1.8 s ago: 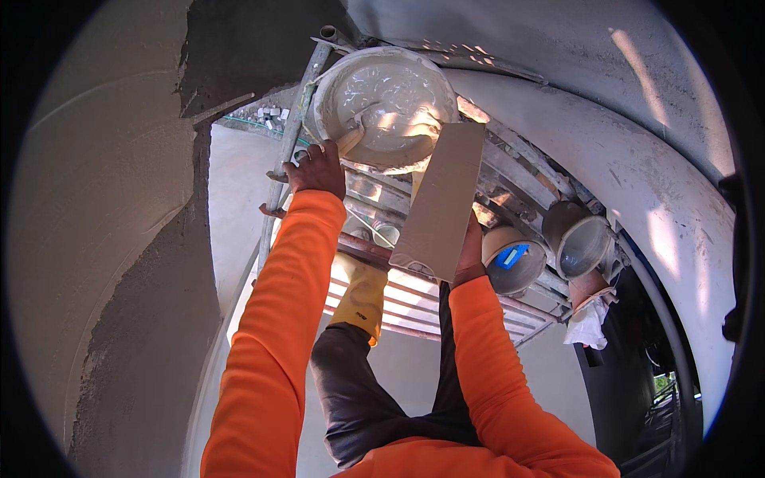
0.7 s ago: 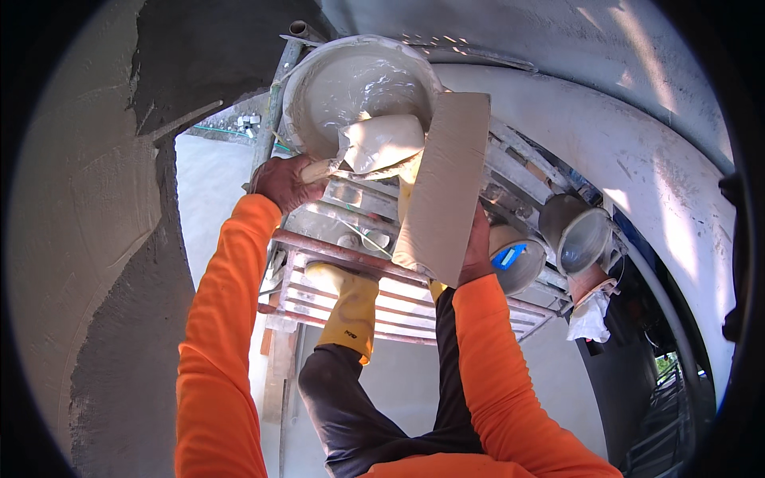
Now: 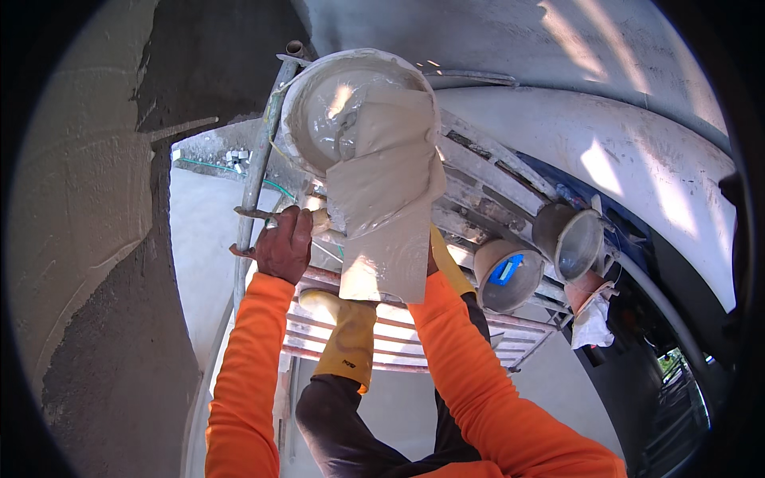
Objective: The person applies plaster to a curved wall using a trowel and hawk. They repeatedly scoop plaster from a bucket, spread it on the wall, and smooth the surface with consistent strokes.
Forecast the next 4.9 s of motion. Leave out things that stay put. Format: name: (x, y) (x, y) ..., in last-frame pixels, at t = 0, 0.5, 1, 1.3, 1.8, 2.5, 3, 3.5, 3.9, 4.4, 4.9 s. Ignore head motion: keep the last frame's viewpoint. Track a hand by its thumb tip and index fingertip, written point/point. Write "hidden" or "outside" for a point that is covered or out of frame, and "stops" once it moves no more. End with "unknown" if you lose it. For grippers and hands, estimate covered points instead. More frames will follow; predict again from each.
rectangular steel plastering trowel: (390, 197) (422, 179) (314, 211) hidden hidden hidden hidden hidden hidden hidden hidden
wooden-handled scooping trowel: (347, 203) (340, 152) hidden hidden hidden hidden hidden hidden hidden hidden hidden
left hand: (303, 227)/(304, 210) (295, 208)/(296, 182) (271, 391)/(235, 356) unknown
right hand: (410, 200)/(390, 195) (437, 181)/(415, 171) (401, 195)/(263, 140) unknown

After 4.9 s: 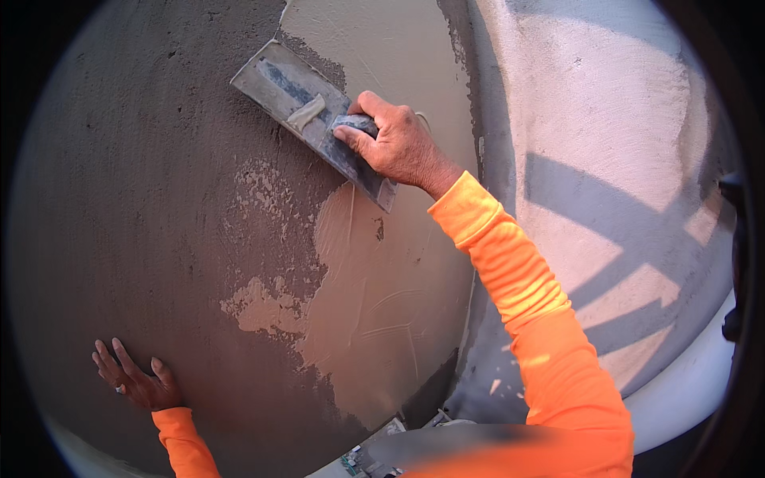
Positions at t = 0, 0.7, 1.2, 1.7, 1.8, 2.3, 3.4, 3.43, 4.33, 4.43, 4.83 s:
rectangular steel plastering trowel: (316, 122) (398, 127) (403, 153) (468, 149) (467, 150) (465, 193) (302, 362) (301, 374) (430, 376) (423, 366) (420, 333)
left hand: (151, 359)/(114, 339) (148, 357)/(113, 338) (147, 359)/(111, 338) (143, 359)/(109, 339) (143, 359)/(109, 339) (142, 359)/(109, 339) (149, 355)/(115, 334) (150, 355)/(115, 333) (175, 418)/(132, 403) (164, 377)/(116, 363) (183, 371)/(131, 362)
right hand: (343, 136)/(357, 119) (418, 159)/(434, 147) (419, 176)/(436, 169) (468, 149)/(480, 151) (466, 152)/(478, 153) (465, 203)/(474, 203) (313, 375)/(324, 366) (309, 387)/(320, 378) (436, 369)/(432, 376) (430, 362)/(425, 368) (433, 327)/(427, 334)

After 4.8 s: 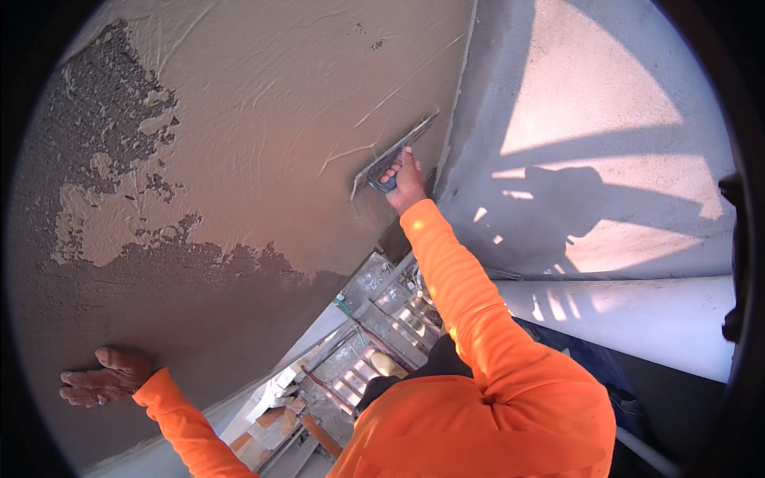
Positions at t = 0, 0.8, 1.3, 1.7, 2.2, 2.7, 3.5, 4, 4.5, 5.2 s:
rectangular steel plastering trowel: (391, 157) outside (163, 270) (355, 223) (314, 232) (375, 220) (228, 308) (437, 285) (457, 325) (471, 320)
left hand: (100, 346)/(64, 376) (104, 335)/(67, 357) (103, 337)/(66, 362) (101, 337)/(66, 364) (98, 345)/(63, 372) unknown

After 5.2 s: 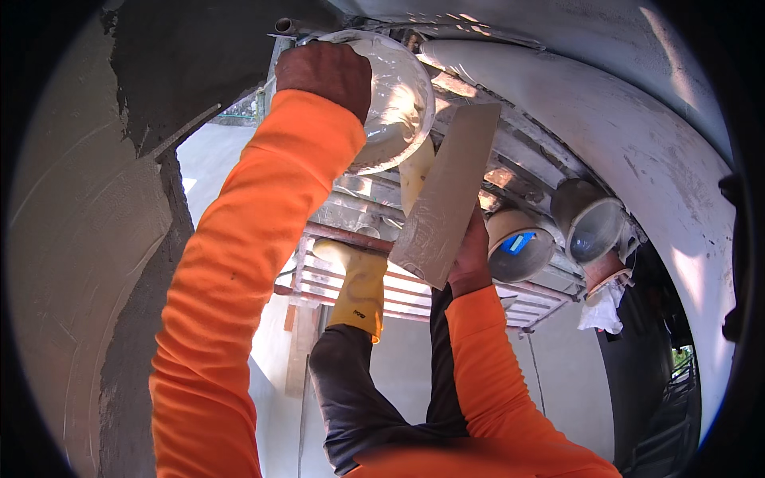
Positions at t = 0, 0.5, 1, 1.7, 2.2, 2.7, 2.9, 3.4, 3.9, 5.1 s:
rectangular steel plastering trowel: (448, 196) (451, 195) (457, 191) (460, 175) (375, 183) (394, 181) (401, 170) (171, 268) hidden hidden
wooden-handled scooping trowel: (331, 136) (337, 138) (332, 109) (359, 130) (331, 177) (317, 161) (324, 139) hidden hidden hidden
left hand: (335, 87)/(330, 89) (324, 185)/(320, 177) (324, 136)/(301, 129) (324, 162)/(311, 151) (312, 215)/(293, 198) (292, 195)/(285, 194) (293, 189)/(290, 177) (230, 357)/(195, 341) unknown
right hand: (467, 193)/(450, 186) (467, 193)/(453, 185) (473, 190)/(460, 183) (479, 179)/(456, 166) (387, 174)/(364, 173) (407, 179)/(384, 173) (412, 173)/(388, 167) (190, 260)/(149, 253) unknown

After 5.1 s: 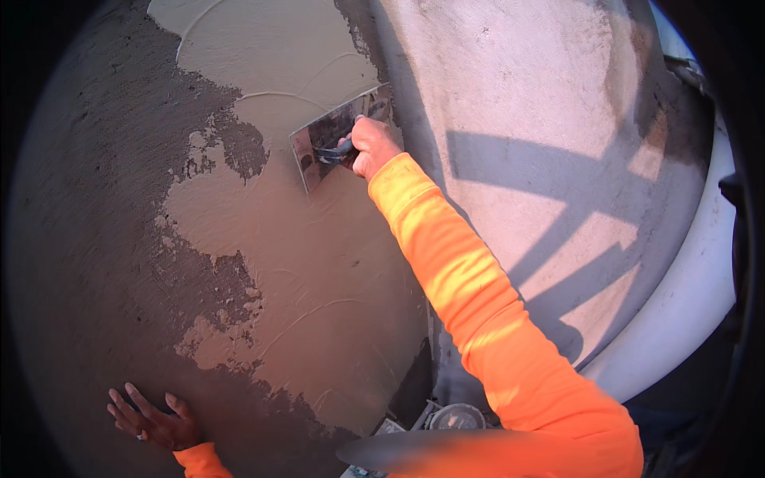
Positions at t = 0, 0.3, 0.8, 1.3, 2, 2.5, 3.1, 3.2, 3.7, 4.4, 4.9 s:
rectangular steel plastering trowel: (338, 136) (328, 36) (330, 25) (419, 175) (368, 194) (366, 187) (364, 94) (365, 79) (365, 38) (376, 130) (394, 141)
right hand: (355, 122)/(349, 125) (345, 11)/(342, 21) (329, 8)/(337, 16) (429, 174)/(424, 174) (375, 199)/(376, 201) (386, 166)/(359, 160) (376, 92)/(381, 93) (378, 80)/(381, 82) (370, 32)/(381, 37) (382, 128)/(389, 131) (397, 144)/(406, 146)

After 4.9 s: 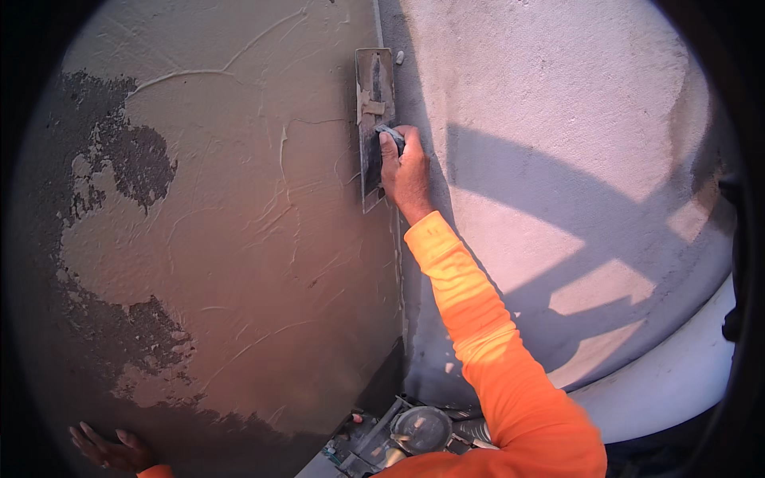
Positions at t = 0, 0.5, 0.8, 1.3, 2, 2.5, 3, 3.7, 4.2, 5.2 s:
rectangular steel plastering trowel: (377, 128) (379, 217) (322, 180) (379, 340) (382, 346) (377, 325) (371, 301) (349, 236) (176, 198) outside
left hand: (114, 429)/(80, 420) (116, 430)/(80, 422) (116, 430)/(80, 421) (108, 427)/(78, 419) (132, 422)/(98, 408) (130, 422)/(91, 412) (124, 431)/(82, 423) (120, 429)/(84, 424) (115, 430)/(83, 421) (119, 434)/(85, 425)
right hand: (380, 133)/(393, 134) (389, 228)/(393, 226) (340, 203)/(350, 197) (386, 339)/(382, 346) (387, 349)/(385, 352) (383, 328)/(380, 332) (380, 302)/(375, 309) (363, 232)/(357, 244) (199, 227)/(222, 224) outside

